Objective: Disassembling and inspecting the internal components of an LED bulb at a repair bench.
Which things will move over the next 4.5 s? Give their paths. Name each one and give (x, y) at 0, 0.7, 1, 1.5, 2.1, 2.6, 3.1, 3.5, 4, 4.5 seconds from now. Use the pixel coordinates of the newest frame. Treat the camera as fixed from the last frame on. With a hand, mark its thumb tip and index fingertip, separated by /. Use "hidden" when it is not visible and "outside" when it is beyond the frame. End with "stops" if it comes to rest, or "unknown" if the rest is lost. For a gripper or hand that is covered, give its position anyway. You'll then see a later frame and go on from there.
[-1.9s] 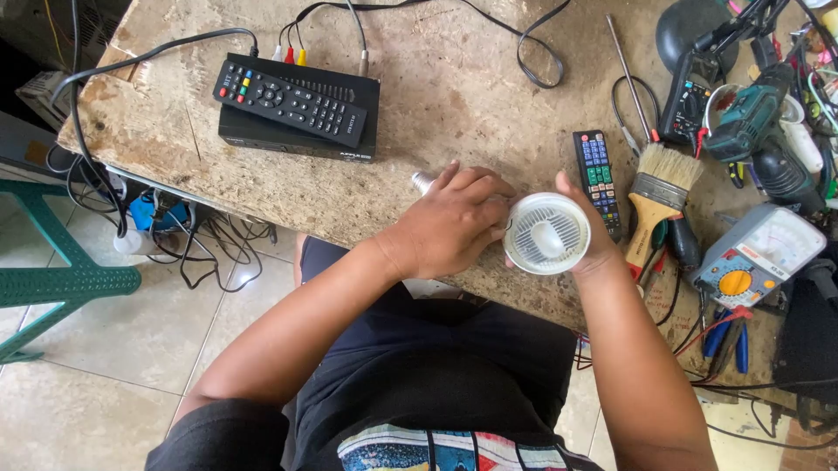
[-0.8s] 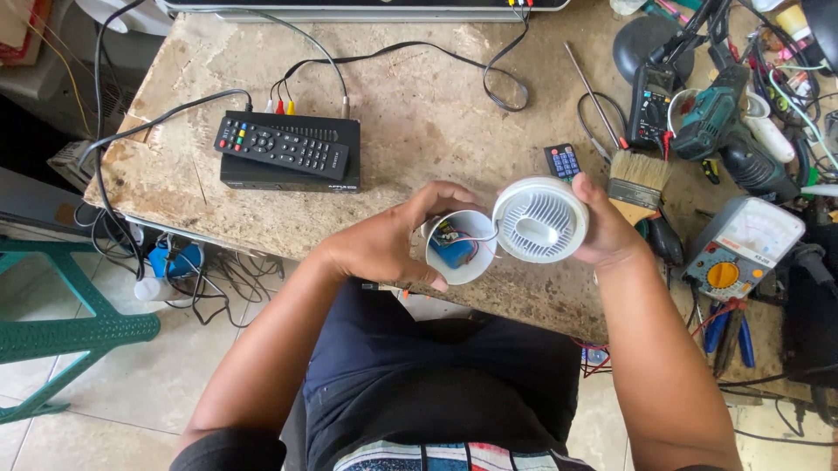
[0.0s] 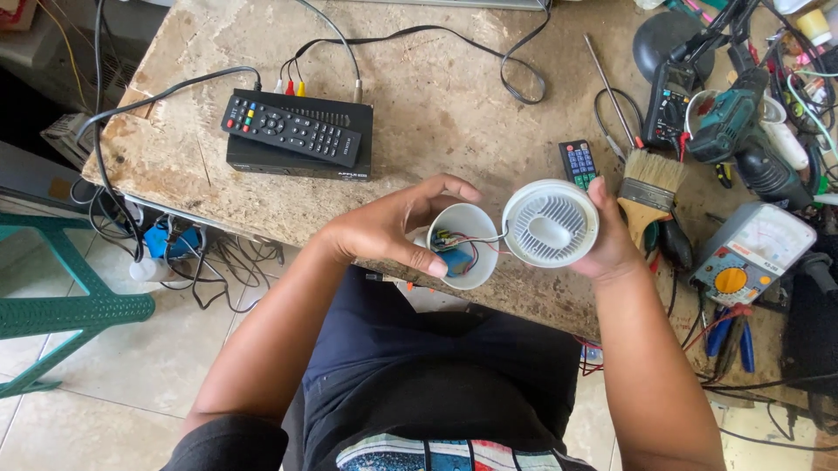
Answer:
LED bulb dome with finned heat sink: (550, 224) (542, 224) (541, 227) (519, 206) (505, 174) (509, 198) (484, 203) (449, 206) (388, 214) (494, 198)
white cone-shaped bulb housing with screw base: (461, 245) (449, 222) (449, 222) (437, 198) (452, 138) (428, 153) stops
teal and black cordless drill: (740, 131) (740, 131) (740, 131) (740, 131) (740, 131) (740, 131) (757, 145) (830, 80) (797, 64) (786, 89)
left hand: (442, 282)/(476, 201) (440, 169)/(493, 197) (448, 169)/(490, 200) (482, 159)/(465, 170) (469, 138)/(465, 123) (508, 234)/(499, 159) (486, 237)/(482, 182) (465, 232)/(439, 185) (366, 216)/(372, 192) (499, 226)/(502, 178)
right hand: (601, 178)/(534, 197) (594, 174)/(517, 199) (596, 180)/(517, 202) (557, 193)/(516, 180) (495, 215)/(510, 144) (517, 232)/(527, 168) (749, 177)/(782, 122) (837, 135)/outside (789, 98)/(822, 75) (744, 178)/(768, 175)

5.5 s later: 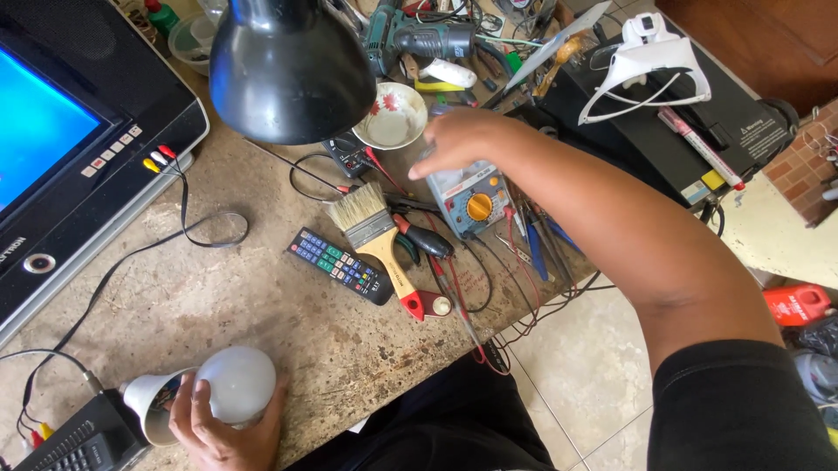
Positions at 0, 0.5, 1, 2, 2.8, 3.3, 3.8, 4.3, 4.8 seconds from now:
LED bulb dome with finned heat sink: (236, 383) (245, 379) (243, 372) (233, 397) (239, 390) (239, 391) (233, 410) (245, 394) (256, 380)
small pink-handled screwdriver: hidden hidden (544, 194) (151, 394) (156, 394) (160, 391) (188, 386) (190, 385) (206, 385)
left hand: (283, 373)/(199, 386) (291, 384)/(206, 383) (291, 386)/(210, 363) (272, 427)/(205, 376) (279, 424)/(211, 371) (278, 422)/(212, 370) (222, 401)/(205, 384) (223, 365)/(222, 370) (234, 374)/(225, 379)
right hand: (410, 175)/(427, 138) (525, 190)/(525, 191) (531, 169)/(535, 150) (170, 400)/(126, 365) (173, 405)/(128, 368) (174, 402)/(130, 365) (165, 417)/(118, 396) (156, 416)/(130, 386) (449, 98)/(452, 113)

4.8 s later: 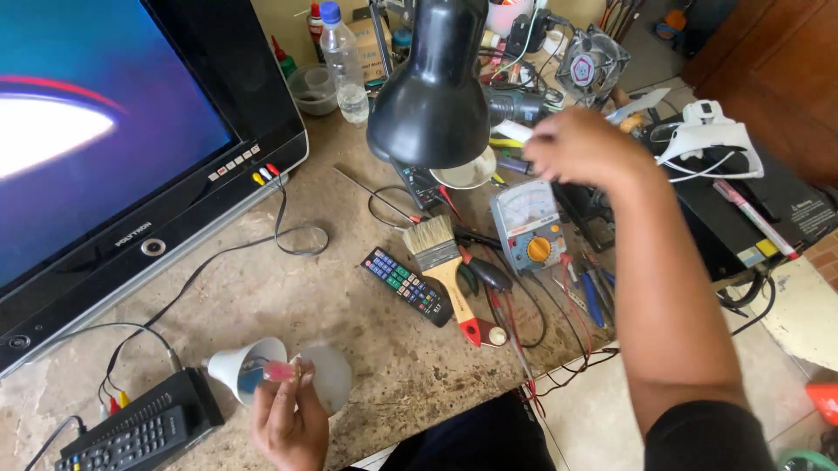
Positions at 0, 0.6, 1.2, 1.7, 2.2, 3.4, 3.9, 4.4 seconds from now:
LED bulb dome with finned heat sink: (323, 377) (327, 379) (323, 380) (318, 387) (315, 390) (310, 396) stops
small pink-handled screwdriver: (281, 373) (288, 384) (301, 352) (315, 347) (292, 359) (287, 357) (293, 366) (289, 366)
dark-handled cutting pliers: hidden hidden hidden (384, 312) (239, 349) (239, 360) (238, 369) (276, 328)
left hand: (305, 367)/(299, 370) (310, 375)/(304, 369) (310, 365)/(306, 358) (313, 373)/(304, 365) (304, 377)/(290, 370) (302, 386)/(292, 378) stops
right hand: (530, 152)/(528, 164) (556, 139)/(561, 138) unknown

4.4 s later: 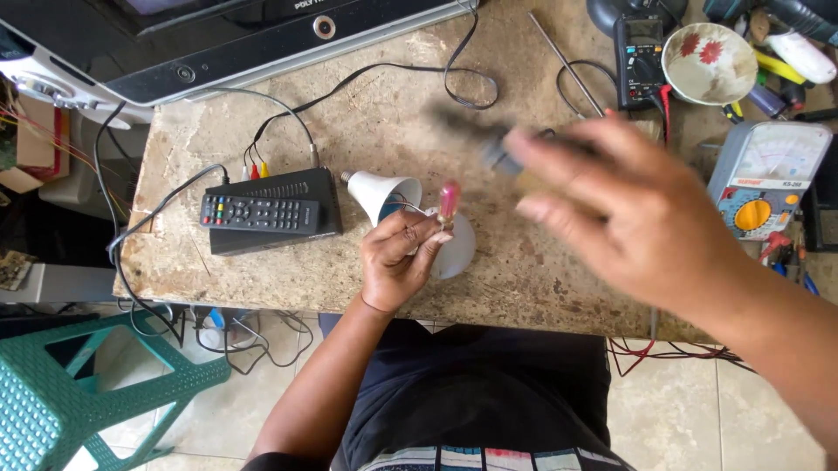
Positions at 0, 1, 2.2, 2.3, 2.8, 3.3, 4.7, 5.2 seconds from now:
LED bulb dome with finned heat sink: (453, 247) (439, 241) (402, 279) (401, 280) (400, 283) (403, 263) (378, 263) (386, 268)
white cone-shaped bulb housing with screw base: (382, 196) (382, 196) (382, 196) (382, 196) (417, 211) (470, 192) (471, 241) (471, 233)
small pink-handled screwdriver: (448, 205) (494, 245) (455, 263) (485, 206) (445, 148) (564, 120) (566, 237) (524, 232)
dark-handled cutting pliers: (508, 150) (478, 202) stops
left hand: (449, 237)/(444, 222) (461, 263)/(424, 207) (439, 303)/(372, 257) (436, 304)/(372, 258) (430, 307)/(377, 269) (429, 296)/(371, 243) (396, 273)/(355, 290) (418, 285)/(362, 280)
right hand: (536, 208)/(525, 138) (520, 267)/(500, 241) (463, 273)/(463, 276) (471, 240)/(476, 257) (407, 191)/(440, 179) (492, 172)/(535, 157) (503, 270)/(548, 250) (517, 250)/(528, 254)

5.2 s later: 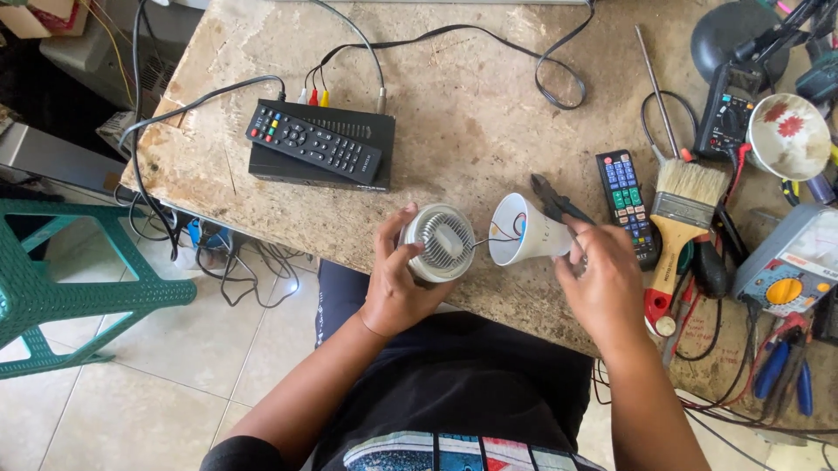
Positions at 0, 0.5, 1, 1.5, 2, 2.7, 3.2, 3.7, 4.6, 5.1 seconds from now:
LED bulb dome with finned heat sink: (440, 243) (435, 233) (430, 228) (426, 230) (424, 232) (471, 257) (440, 232) (441, 224) (468, 219) (470, 223)
white cone-shaped bulb housing with screw base: (528, 232) (512, 192) (517, 197) (515, 198) (514, 198) (553, 203) (512, 192) stops
small pink-handled screwdriver: (576, 246) (572, 209) (567, 166) (566, 165) (564, 165) hidden hidden hidden (527, 232) (546, 231)
left hand: (462, 269)/(419, 249) (467, 261)/(403, 214) (464, 256)/(401, 211) (461, 258)/(396, 214) (460, 257)/(385, 220) (510, 288)/(429, 256) (471, 257)/(411, 208) (472, 253)/(416, 204) (490, 262)/(455, 182) (487, 268)/(458, 200)
right hand: (560, 261)/(575, 269) (526, 185)/(528, 170) (509, 193)/(524, 173) (510, 193)/(526, 177) (509, 194)/(525, 177) (512, 209)/(531, 173) (545, 192)/(534, 166) (564, 206)/(581, 216) (480, 245)/(496, 243) (510, 250)/(510, 247)

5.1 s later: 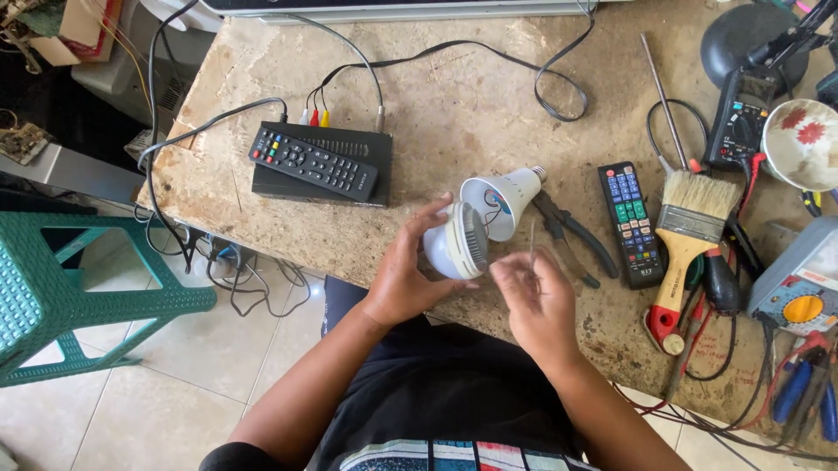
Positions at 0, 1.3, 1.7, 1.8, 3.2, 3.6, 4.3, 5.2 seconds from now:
LED bulb dome with finned heat sink: (456, 241) (473, 251) (475, 257) (472, 255) (464, 267) (464, 257) (470, 261) (467, 266)
small pink-handled screwdriver: (532, 249) (584, 294) stops
left hand: (475, 285)/(443, 219) (483, 293)/(454, 210) (485, 299)/(466, 211) (486, 297)/(467, 206) (482, 304)/(462, 219) (470, 295)/(450, 209) (486, 298)/(455, 218) (492, 313)/(462, 223)
right hand: (497, 268)/(498, 264) (458, 280)/(495, 225) (457, 290)/(490, 233) (455, 290)/(490, 231) (449, 295)/(478, 238) (439, 301)/(468, 226) (460, 303)/(460, 288) (482, 302)/(485, 281)

